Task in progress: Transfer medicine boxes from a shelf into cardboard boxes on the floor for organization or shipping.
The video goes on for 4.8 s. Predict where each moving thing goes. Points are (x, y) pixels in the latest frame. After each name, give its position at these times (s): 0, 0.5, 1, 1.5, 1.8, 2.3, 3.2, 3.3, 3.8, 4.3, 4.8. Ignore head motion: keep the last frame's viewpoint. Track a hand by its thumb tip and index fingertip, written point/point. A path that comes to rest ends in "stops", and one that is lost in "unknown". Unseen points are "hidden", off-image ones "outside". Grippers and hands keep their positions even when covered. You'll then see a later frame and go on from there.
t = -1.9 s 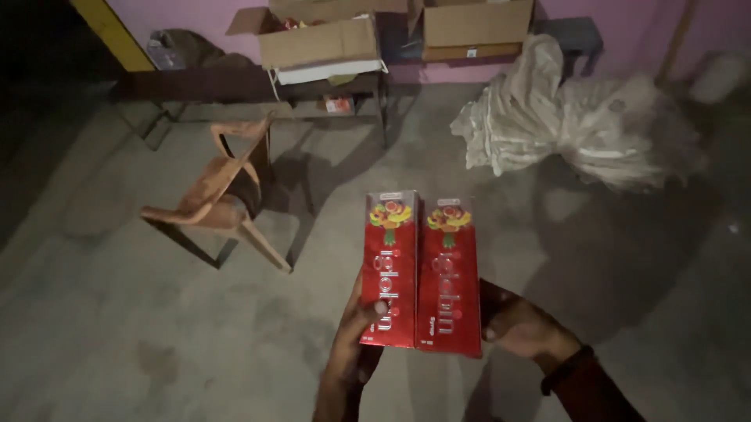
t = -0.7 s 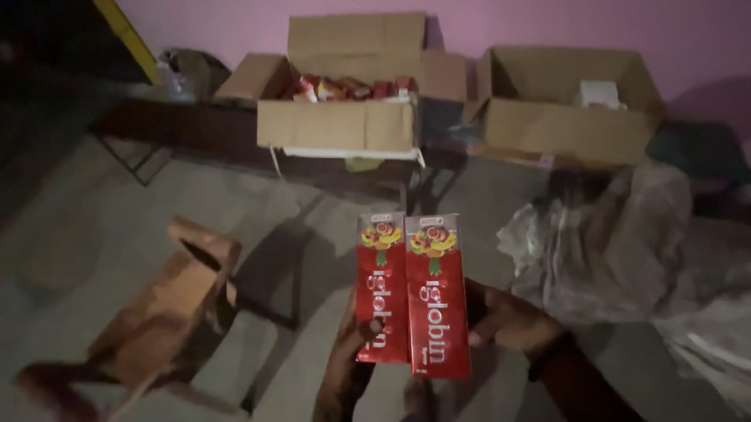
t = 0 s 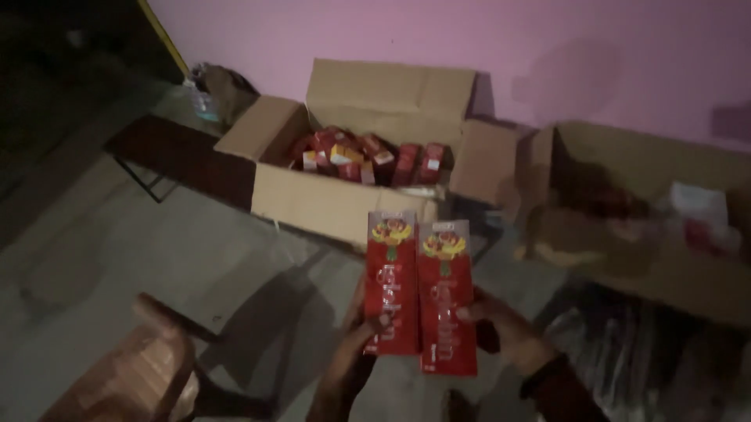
red Iglobin syrup box: (391, 284) (402, 257) (374, 232) (382, 179) (376, 182) (337, 141) hidden hidden hidden hidden hidden
red Iglobin syrup box: (446, 298) (448, 259) (417, 237) (387, 128) (390, 167) (355, 138) hidden hidden hidden hidden hidden
left hand: (388, 319)/(378, 269) (405, 279)/(386, 253) (366, 244)/(347, 233) (390, 199)/(367, 170) (383, 187)/(375, 175) (320, 164)/(316, 159) (131, 204)/(124, 212) (93, 218)/(85, 225) outside outside outside
right hand: (465, 312)/(438, 285) (463, 259)/(439, 250) (424, 240)/(418, 242) (371, 166)/(370, 173) (393, 161)/(392, 166) (354, 128)/(349, 132) (140, 160)/(135, 169) (111, 171)/(105, 180) outside outside outside

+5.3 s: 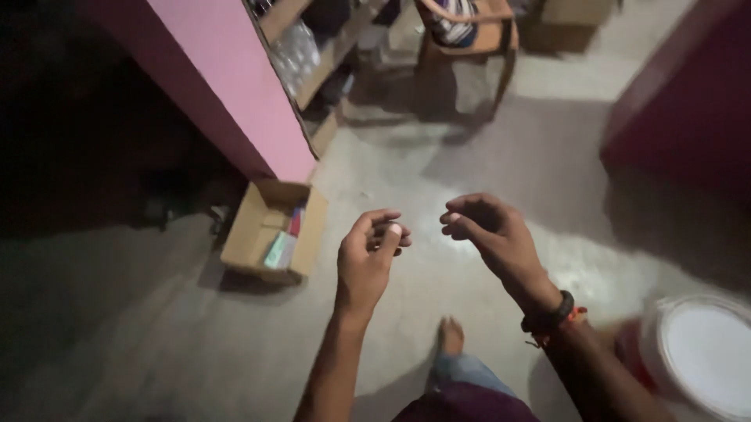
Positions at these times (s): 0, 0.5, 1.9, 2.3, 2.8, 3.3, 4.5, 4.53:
red Iglobin syrup box: hidden hidden outside outside outside outside (294, 50) (294, 53)
red Iglobin syrup box: hidden hidden outside outside outside outside (296, 30) (296, 33)
left hand: (397, 227)/(400, 216) (384, 81)/(382, 74) outside outside outside outside outside outside
right hand: (457, 215)/(451, 205) (423, 60)/(419, 57) outside outside outside outside outside outside

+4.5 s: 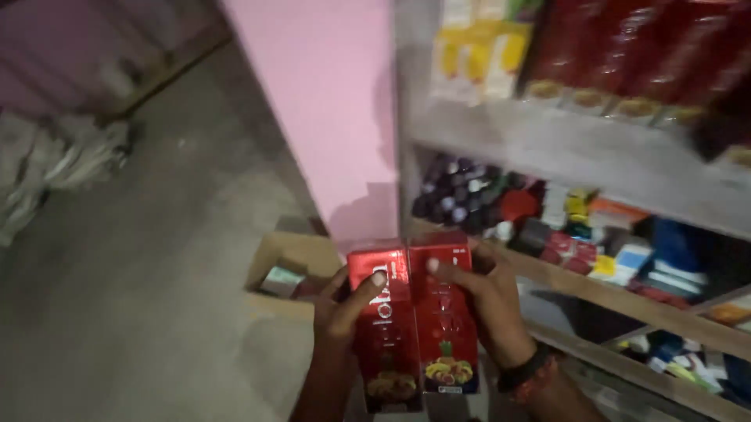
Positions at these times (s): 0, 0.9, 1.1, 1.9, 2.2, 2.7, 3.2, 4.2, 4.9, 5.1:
red Iglobin syrup box: (385, 326) outside outside outside outside outside outside outside outside outside
red Iglobin syrup box: (445, 314) (107, 383) (19, 409) outside outside outside outside outside outside outside
left hand: (374, 276)/(379, 260) outside outside outside outside outside outside outside outside outside
right hand: (434, 265)/(435, 242) outside outside outside outside outside outside outside outside outside

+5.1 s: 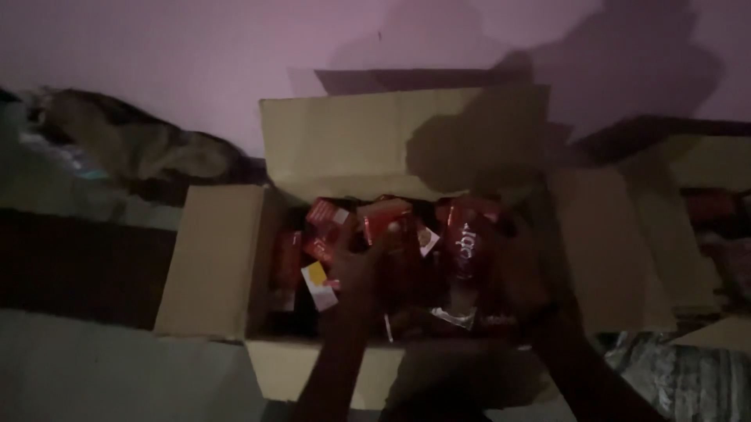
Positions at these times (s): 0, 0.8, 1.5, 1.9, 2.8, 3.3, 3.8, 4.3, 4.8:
red Iglobin syrup box: (397, 260) (404, 145) (307, 67) hidden hidden hidden hidden hidden hidden
red Iglobin syrup box: (472, 252) (464, 136) (353, 50) hidden hidden hidden hidden hidden hidden
left hand: (391, 229)/(367, 210) (405, 162)/(408, 159) (425, 100)/(430, 104) (566, 112)/(566, 122) outside outside outside unknown
right hand: (491, 213)/(488, 208) (466, 160)/(462, 162) (525, 58)/(513, 76) (723, 141)/(686, 151) outside outside unknown

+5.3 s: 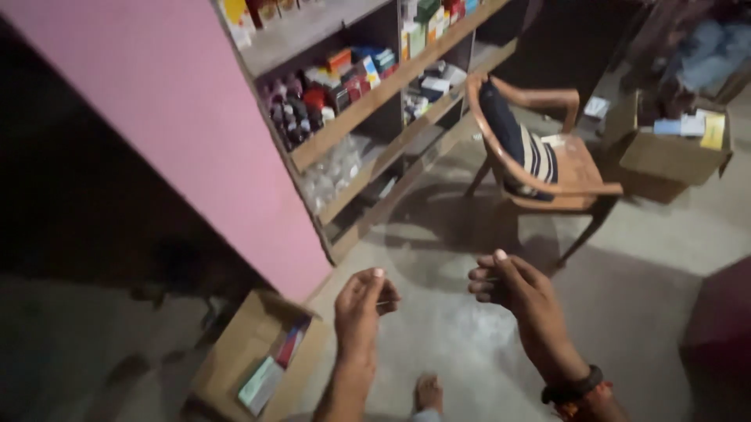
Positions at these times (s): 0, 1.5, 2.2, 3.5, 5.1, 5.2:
red Iglobin syrup box: hidden outside outside outside hidden (243, 246)
red Iglobin syrup box: hidden outside outside outside (240, 100) (211, 136)
left hand: (380, 276)/(387, 277) outside outside outside unknown
right hand: (506, 258)/(484, 266) outside outside outside (274, 99)/(266, 106) (250, 129)/(243, 141)

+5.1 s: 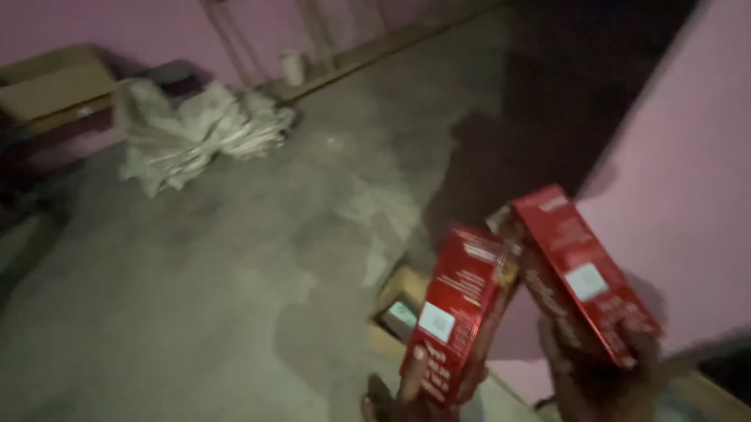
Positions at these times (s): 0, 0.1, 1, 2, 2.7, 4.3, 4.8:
red Iglobin syrup box: hidden (427, 301) (96, 223) (61, 190) (64, 193) (105, 207) (83, 181)
red Iglobin syrup box: (575, 279) (513, 254) (162, 184) (87, 146) (77, 142) (117, 172) (93, 192)
right hand: (640, 326)/(631, 313) (568, 294)/(560, 286) (189, 209)/(190, 207) (117, 174)/(111, 123) (102, 168)/(102, 123) (109, 208)/(124, 202) (101, 199)/(118, 199)

